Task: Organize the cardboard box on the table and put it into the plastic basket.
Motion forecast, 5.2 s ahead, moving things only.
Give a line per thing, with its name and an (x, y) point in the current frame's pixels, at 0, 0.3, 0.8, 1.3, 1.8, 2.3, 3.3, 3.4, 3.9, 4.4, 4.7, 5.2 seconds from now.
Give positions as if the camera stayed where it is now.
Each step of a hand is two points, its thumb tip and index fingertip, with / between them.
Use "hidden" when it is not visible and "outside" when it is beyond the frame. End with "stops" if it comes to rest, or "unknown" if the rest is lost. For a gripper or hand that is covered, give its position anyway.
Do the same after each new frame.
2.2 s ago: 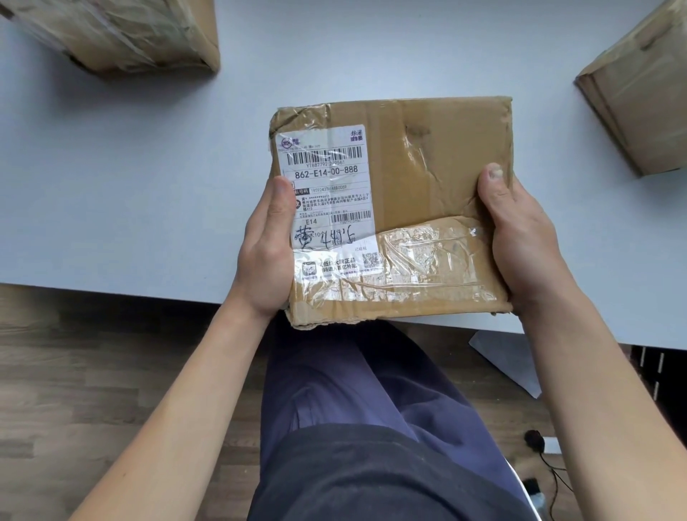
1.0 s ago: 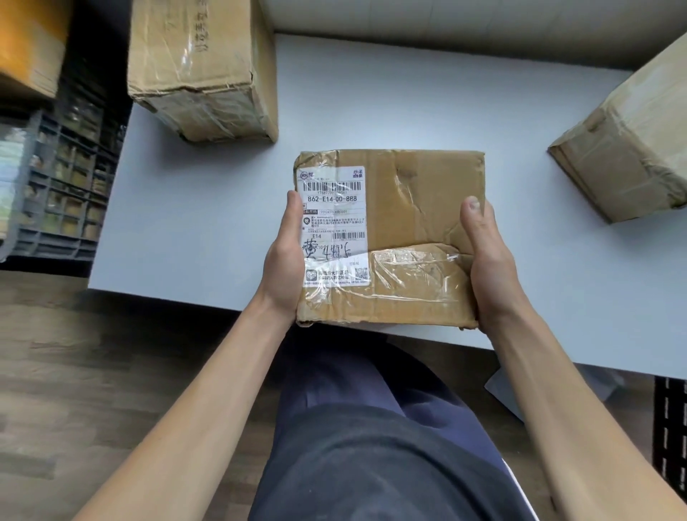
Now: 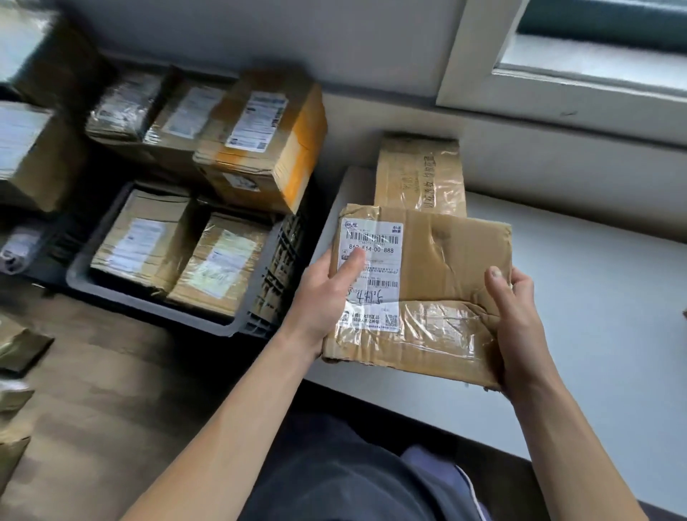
wide cardboard box with white shipping label: (419, 292) (282, 279) (142, 247) (37, 164) (56, 159) (53, 159) (147, 256) (147, 256) hidden hidden hidden hidden
left hand: (362, 251)/(371, 242) (243, 228)/(259, 223) (113, 206)/(141, 203) (34, 136)/(53, 126) (89, 153)/(78, 116) (97, 152)/(87, 113) (473, 390)/(487, 362) (515, 394)/(526, 368) outside outside outside outside
right hand: (491, 266)/(490, 265) (365, 270)/(381, 263) (204, 245)/(250, 223) (122, 182)/(161, 161) (126, 170)/(160, 157) (124, 168)/(168, 166) (487, 387)/(491, 371) (526, 397)/(526, 380) outside outside outside outside

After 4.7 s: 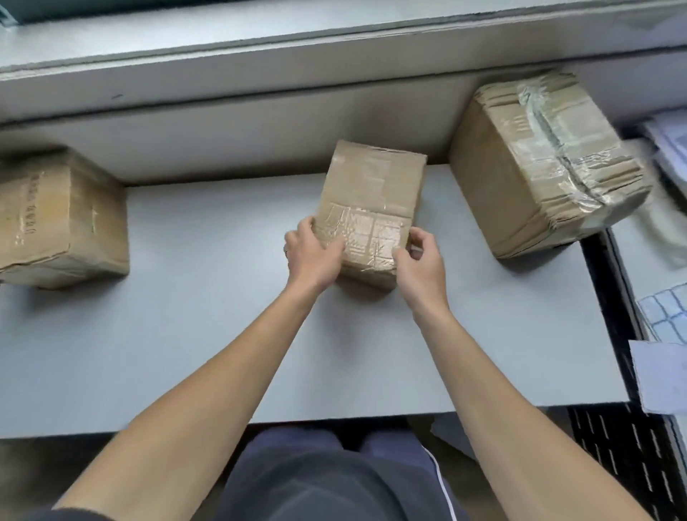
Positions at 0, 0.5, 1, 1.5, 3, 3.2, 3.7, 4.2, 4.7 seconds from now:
cardboard box with yellow-logo label: (371, 212) (269, 238) (285, 234) (285, 234) (141, 250) (140, 262) (136, 306) (109, 288) (129, 277)
large worn taped cardboard box: (547, 163) (547, 163) (541, 160) (425, 169) (271, 201) stops
left hand: (341, 240)/(314, 221) (339, 228)/(302, 200) (550, 180)/(501, 180) (414, 202)/(404, 193) (109, 273)/(99, 248) (113, 311)/(115, 287) (92, 316)/(107, 308) (55, 306)/(76, 284) (79, 316)/(88, 306)
right hand: (394, 247)/(401, 228) (389, 194)/(382, 176) (575, 157)/(599, 140) (473, 181)/(480, 159) (174, 277)/(197, 240) (173, 295)/(194, 254) (148, 308)/(171, 287) (155, 294)/(155, 279) (191, 323)/(169, 302)

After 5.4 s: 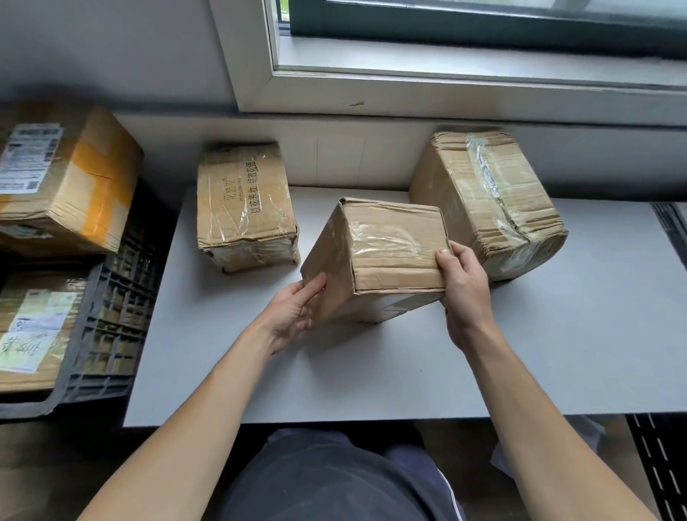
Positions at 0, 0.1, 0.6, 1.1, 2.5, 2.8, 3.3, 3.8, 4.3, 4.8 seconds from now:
cardboard box with yellow-logo label: (376, 261) (375, 257) (368, 285) (375, 287) (355, 294) (359, 309) (365, 309) (352, 301) (358, 312) (357, 305)
left hand: (325, 278)/(326, 285) (315, 275)/(312, 275) (284, 272)/(290, 281) (307, 281)/(314, 291) (289, 274)/(278, 272) (274, 301)/(286, 305) (282, 291)/(292, 298) (274, 295)/(284, 304) (285, 288)/(288, 302) (273, 281)/(292, 288)
right hand: (439, 250)/(434, 244) (445, 254)/(437, 249) (434, 288)/(418, 294) (440, 288)/(437, 271) (419, 289)/(411, 278) (418, 308)/(406, 312) (436, 285)/(413, 310) (428, 300)/(407, 311) (434, 284)/(426, 315) (426, 291)/(416, 310)

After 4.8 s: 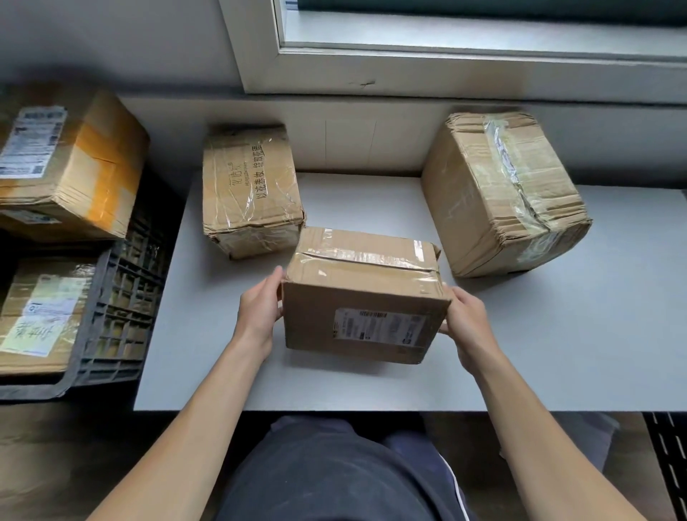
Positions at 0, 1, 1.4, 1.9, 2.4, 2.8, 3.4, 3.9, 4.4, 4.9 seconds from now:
cardboard box with yellow-logo label: (365, 294) (362, 306) (364, 321) (359, 327) (362, 325) (363, 326) (363, 324) (361, 324) (359, 325) (356, 348)
left hand: (279, 268)/(298, 276) (321, 328)/(283, 319) (319, 291)/(293, 277) (323, 288)/(330, 279) (320, 290)/(325, 277) (321, 291)/(326, 281) (320, 291)/(327, 282) (319, 290)/(328, 283) (322, 290)/(330, 284) (315, 302)/(345, 316)
right hand: (437, 281)/(426, 300) (403, 258)/(414, 238) (398, 297)/(408, 309) (402, 311)/(392, 302) (410, 305)/(388, 316) (409, 306)/(393, 322) (409, 304)/(388, 315) (407, 303)/(389, 309) (406, 301)/(390, 301) (391, 351)/(383, 334)

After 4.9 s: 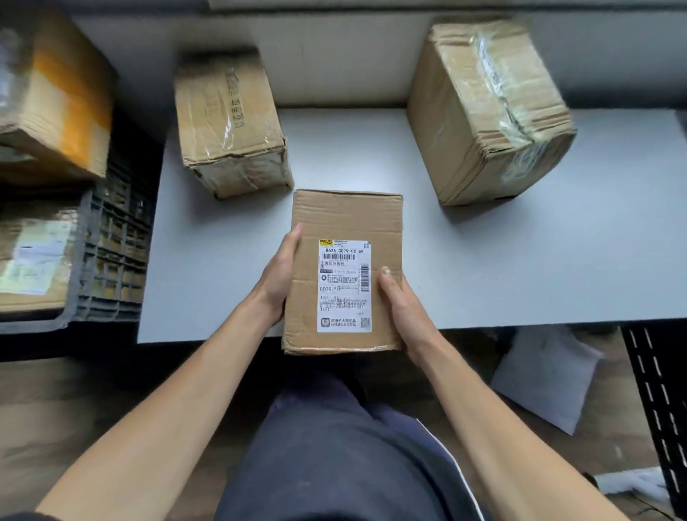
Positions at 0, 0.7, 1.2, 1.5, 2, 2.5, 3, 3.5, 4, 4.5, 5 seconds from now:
cardboard box with yellow-logo label: (345, 272) (176, 273) (8, 245) outside stops
small taped cardboard box with printed characters: (233, 124) (233, 124) (233, 124) (233, 124) (233, 124) (233, 124) (231, 120) (311, 204) (311, 211) (337, 215) (345, 230)
left hand: (300, 224)/(332, 241) outside/(96, 238) outside outside outside (152, 250)/(151, 238) (207, 135)/(199, 136) (260, 199)/(230, 189) (295, 230)/(289, 233) (295, 223)/(294, 219) (251, 180)/(290, 216)
right hand: (377, 267)/(370, 256) (184, 281)/(194, 230) outside/(4, 219) outside (1, 237)/(36, 217) (186, 237)/(187, 218) (252, 137)/(259, 133) (356, 216)/(360, 238) (383, 176)/(386, 178) (397, 192)/(391, 191) (420, 155)/(397, 189)

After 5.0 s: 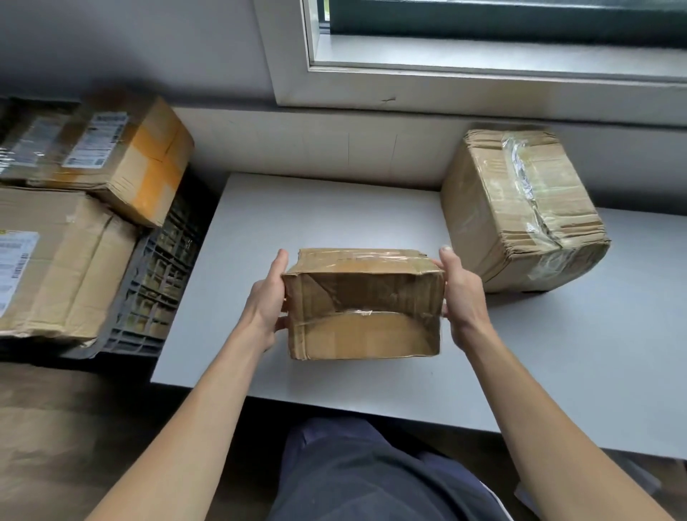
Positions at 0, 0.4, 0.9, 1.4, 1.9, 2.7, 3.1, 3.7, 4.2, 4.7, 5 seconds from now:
small taped cardboard box with printed characters: (364, 304) (362, 318) (368, 295) (361, 273) (371, 289) (377, 300) (376, 285) (375, 320) (376, 298) (377, 290) (359, 297)
left hand: (282, 251)/(312, 286) (292, 269)/(313, 294) (300, 295)/(314, 298) (328, 267)/(323, 282) (328, 278)/(354, 294) (330, 282)/(351, 297) (335, 258)/(363, 271) (351, 301)/(358, 320) (338, 279)/(346, 265) (346, 276)/(357, 302) (333, 292)/(319, 292)
right hand: (443, 247)/(418, 276) (435, 267)/(438, 293) (430, 300)/(426, 286) (425, 312)/(412, 287) (408, 308)/(391, 307) (414, 289)/(405, 293) (421, 268)/(411, 259) (415, 298)/(408, 303) (424, 297)/(419, 281) (416, 284)/(409, 292) (409, 300)/(402, 293)

